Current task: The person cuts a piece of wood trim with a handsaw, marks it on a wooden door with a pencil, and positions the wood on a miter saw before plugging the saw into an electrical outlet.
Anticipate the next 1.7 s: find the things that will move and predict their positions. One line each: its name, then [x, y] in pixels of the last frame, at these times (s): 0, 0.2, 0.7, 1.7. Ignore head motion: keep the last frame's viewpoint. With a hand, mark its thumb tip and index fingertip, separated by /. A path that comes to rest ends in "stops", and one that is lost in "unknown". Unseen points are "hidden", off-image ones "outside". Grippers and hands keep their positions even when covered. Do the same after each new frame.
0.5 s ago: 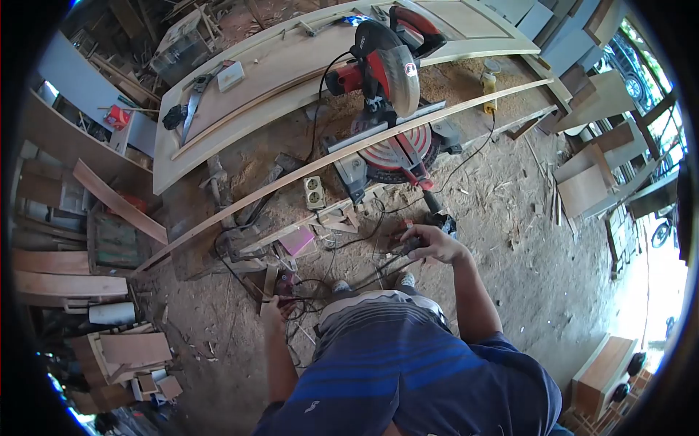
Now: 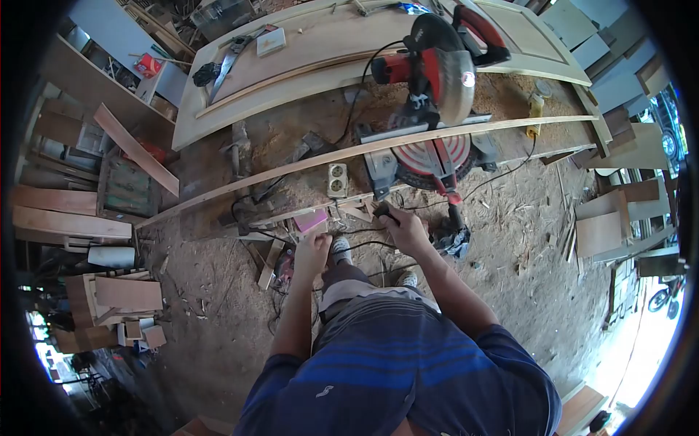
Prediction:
black power cord with plug: [382, 211] [354, 190] [334, 171] [327, 175]
left hand: [330, 237]/[322, 239] [328, 200]/[321, 194] [328, 187]/[327, 175] [314, 160]/[313, 152]
right hand: [382, 220]/[387, 202] [352, 195]/[360, 179] [340, 173]/[343, 172] [332, 176]/[332, 168]

